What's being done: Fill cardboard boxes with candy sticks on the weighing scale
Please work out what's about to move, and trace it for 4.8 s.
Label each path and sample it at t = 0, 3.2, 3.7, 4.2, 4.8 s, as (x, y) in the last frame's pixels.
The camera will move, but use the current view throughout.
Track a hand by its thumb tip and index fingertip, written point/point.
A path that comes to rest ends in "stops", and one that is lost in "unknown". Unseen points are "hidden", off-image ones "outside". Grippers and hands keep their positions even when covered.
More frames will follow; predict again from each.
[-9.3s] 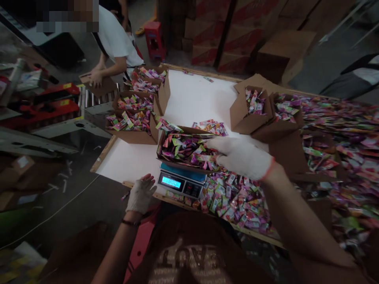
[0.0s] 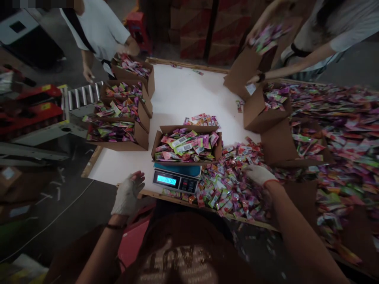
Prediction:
cardboard box of candy sticks: hidden (244, 155) (215, 152) (175, 148) (175, 148)
handful of candy sticks: hidden hidden hidden (230, 163) (188, 134)
left hand: (137, 175)/(139, 172) (216, 124)/(216, 127) unknown

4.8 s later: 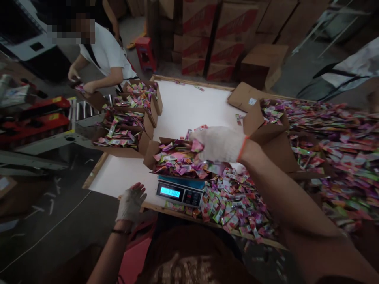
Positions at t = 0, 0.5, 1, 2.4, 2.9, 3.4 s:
handful of candy sticks: hidden (247, 177) (222, 151) hidden hidden hidden
left hand: (134, 188)/(138, 184) (132, 190)/(137, 187) (140, 185)/(143, 181) (135, 183)/(140, 180) (141, 176)/(144, 174) (150, 199)/(151, 194)
right hand: (201, 156)/(200, 150) (247, 180)/(255, 182) (215, 156)/(222, 154) unknown

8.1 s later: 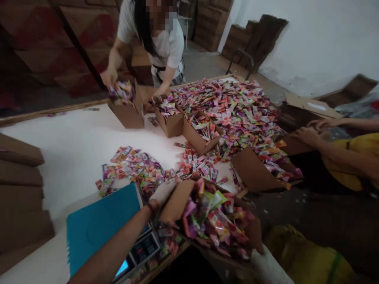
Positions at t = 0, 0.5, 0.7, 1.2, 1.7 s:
cardboard box of candy sticks: (214, 221) (130, 247) (75, 264) (56, 283) (56, 283)
handful of candy sticks: hidden hidden (171, 194) (166, 176) hidden

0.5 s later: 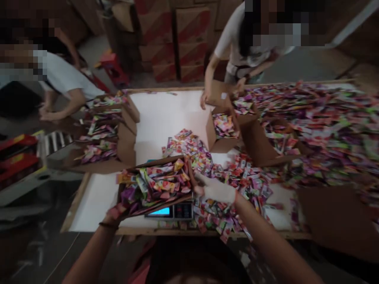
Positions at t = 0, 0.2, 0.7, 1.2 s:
cardboard box of candy sticks: (185, 199) (158, 186) (155, 189) (155, 189)
handful of candy sticks: hidden (215, 182) (227, 164) hidden

